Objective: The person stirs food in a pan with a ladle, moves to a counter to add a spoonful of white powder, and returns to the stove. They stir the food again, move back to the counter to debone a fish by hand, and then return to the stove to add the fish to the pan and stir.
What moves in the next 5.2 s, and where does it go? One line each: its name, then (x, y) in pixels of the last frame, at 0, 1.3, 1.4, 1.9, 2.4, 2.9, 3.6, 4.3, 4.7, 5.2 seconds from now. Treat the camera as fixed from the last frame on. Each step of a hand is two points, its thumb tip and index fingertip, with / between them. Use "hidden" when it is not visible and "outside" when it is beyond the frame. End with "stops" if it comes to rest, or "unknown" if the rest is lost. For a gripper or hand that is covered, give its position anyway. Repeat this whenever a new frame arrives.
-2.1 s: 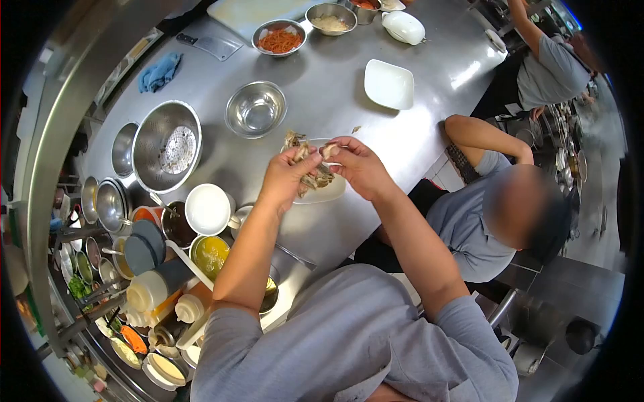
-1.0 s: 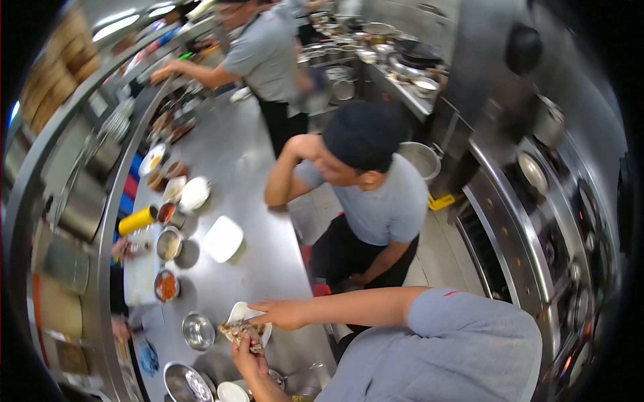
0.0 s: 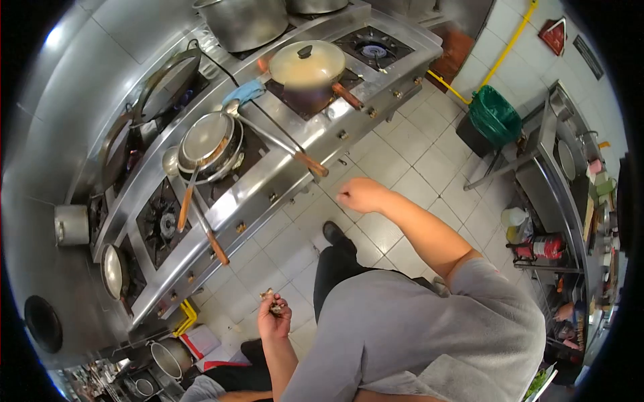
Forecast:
pieces of cooked fish: (274, 304) (302, 123) (309, 116) (318, 127) (299, 160) (324, 146) (312, 40) (302, 37) (302, 32) (307, 30)
glass pan lid: (307, 62) (307, 62) (307, 62) (307, 62) (306, 60) (331, 34) (382, 37) stops
small brass stove knob: (394, 92) (394, 92) (393, 99) (397, 106) hidden hidden hidden hidden hidden hidden
left hand: (267, 294)/(268, 291) (298, 115)/(302, 116) (307, 109)/(308, 111) (312, 122)/(313, 123) (292, 154)/(291, 154) (312, 140)/(313, 141) (300, 32)/(299, 33) (305, 37)/(299, 36) (307, 30)/(302, 30) (301, 31)/(298, 33)
right hand: (338, 199)/(345, 197) (405, 90)/(405, 94) (402, 87)/(401, 94) (399, 91)/(394, 94) (306, 50)/(298, 48) (337, 27)/(324, 23) (340, 25)/(326, 20) (312, 30)/(310, 29) (310, 30)/(301, 27) (316, 25)/(307, 24)

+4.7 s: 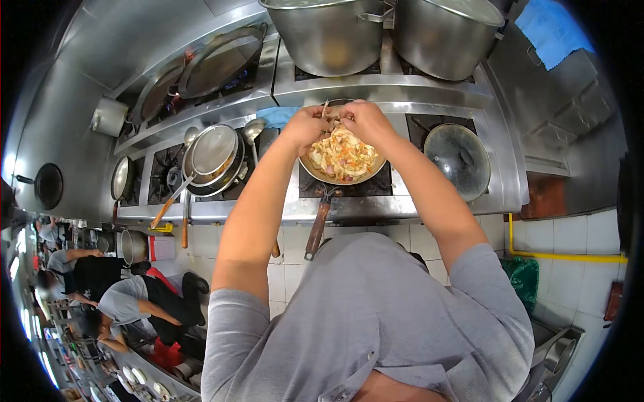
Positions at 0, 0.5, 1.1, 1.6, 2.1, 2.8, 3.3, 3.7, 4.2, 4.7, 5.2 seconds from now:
pieces of cooked fish: (333, 118) (340, 118) (334, 121) (335, 119) (340, 119) (335, 124) (342, 124) (342, 120) (352, 122) (344, 122) (344, 126)
left hand: (336, 121)/(336, 113) (331, 115)/(330, 113) (326, 119)/(323, 113) (317, 125)/(318, 115) (320, 124)/(316, 115) (330, 125)/(328, 115) (336, 124)/(335, 123) (340, 118)/(336, 118) (329, 123)/(325, 118) (348, 124)/(344, 120) (330, 127)/(323, 119)
right hand: (345, 119)/(339, 106) (353, 119)/(345, 110) (345, 124)/(338, 116) (354, 113)/(348, 108) (356, 117)/(352, 110) (345, 125)/(338, 116) (351, 122)/(346, 115) (346, 117)/(340, 114) (362, 114)/(359, 107) (348, 125)/(347, 119) (358, 128)/(354, 123)

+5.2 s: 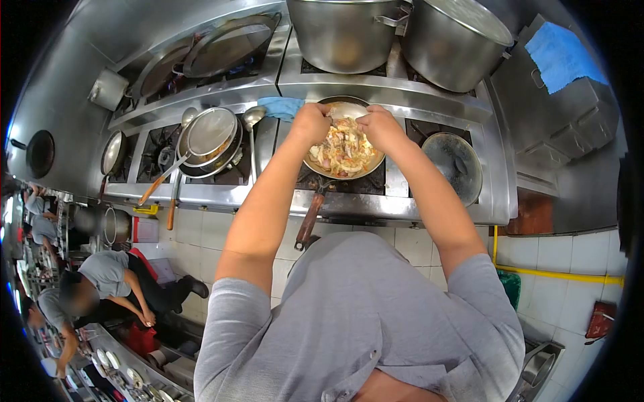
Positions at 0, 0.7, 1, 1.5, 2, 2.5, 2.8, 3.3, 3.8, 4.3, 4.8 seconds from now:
pieces of cooked fish: (347, 121) (342, 114) (343, 116) (350, 93) hidden hidden hidden hidden hidden hidden hidden
long metal ladle with wooden handle: (253, 164) (253, 164) (253, 164) (253, 164) (253, 164) (261, 179) (243, 180) (365, 252) (408, 272) (411, 263) (397, 248)
frying pan with wooden handle: (343, 139) (343, 139) (343, 139) (343, 139) (343, 139) (343, 139) (343, 139) (341, 139) (342, 154) (346, 149) (346, 142)
left hand: (334, 120)/(328, 111) (339, 112)/(337, 108) (340, 116)/(338, 115) (331, 101)/(330, 93) (342, 153)/(341, 147) (274, 209)/(270, 209) (276, 226)/(285, 219) (327, 212)/(325, 218) (346, 242)/(344, 243) (350, 232)/(348, 235) (355, 228)/(353, 232)
right hand: (361, 124)/(358, 118) (346, 120)/(341, 106) (348, 120)/(339, 108) (362, 97)/(357, 90) (365, 150)/(362, 131) (407, 209)/(417, 192) (316, 252)/(313, 232) (416, 275)/(414, 249) (447, 281)/(441, 253) (454, 271)/(449, 241) (442, 267)/(437, 239)

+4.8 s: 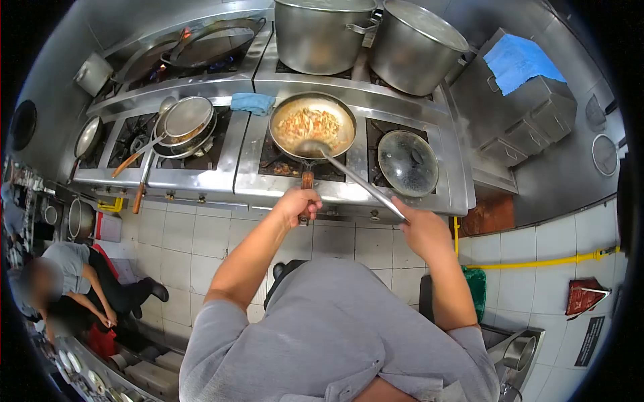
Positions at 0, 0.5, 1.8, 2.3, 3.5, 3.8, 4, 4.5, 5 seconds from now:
long metal ladle with wooden handle: (358, 181) (359, 177) (369, 192) (360, 165) (390, 42) (374, 21) (383, 15) (399, 121) (325, 158)
frying pan with wooden handle: (312, 127) (306, 135) (321, 140) (311, 137) (305, 132) stops
left hand: (318, 195)/(316, 199) (310, 195)/(310, 200) (325, 209)/(322, 209) (325, 196)/(325, 201) (270, 200)/(274, 202) (233, 246)/(237, 244) (221, 275)/(227, 274) (244, 237)/(250, 235) (310, 195)/(310, 198)
right hand: (404, 225)/(396, 197) (382, 239)/(386, 210) (398, 244)/(400, 221) (375, 227)/(381, 202) (386, 78)/(391, 60) (376, 32)/(379, 39) (387, 16)/(390, 23) (431, 151)/(430, 152) (332, 198)/(341, 171)

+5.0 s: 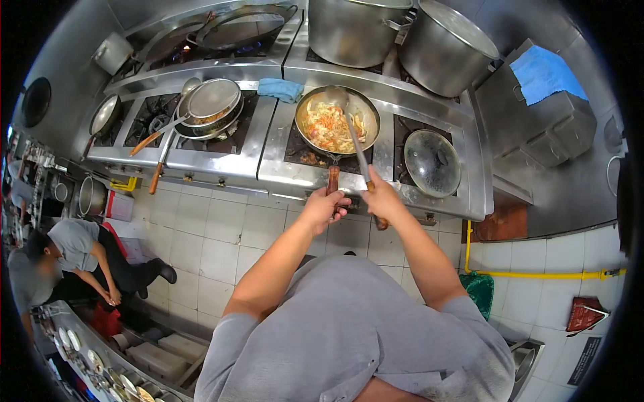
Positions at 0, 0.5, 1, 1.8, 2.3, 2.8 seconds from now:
long metal ladle with wooden handle: (357, 151) (397, 159) (404, 179) (395, 176) (375, 178) (406, 178)
frying pan with wooden handle: (337, 122) (339, 119) (352, 130) (343, 126) (340, 122) (345, 119)
left hand: (341, 187)/(340, 189) (340, 177)/(339, 181) (355, 202)/(354, 201) (347, 184)/(346, 185) (343, 184)/(342, 189) (343, 179)/(341, 184)
right hand: (362, 192)/(372, 165) (449, 195)/(427, 170) (437, 226)/(430, 200) (414, 234)/(415, 209) (406, 231)/(404, 203) (440, 227)/(436, 198)

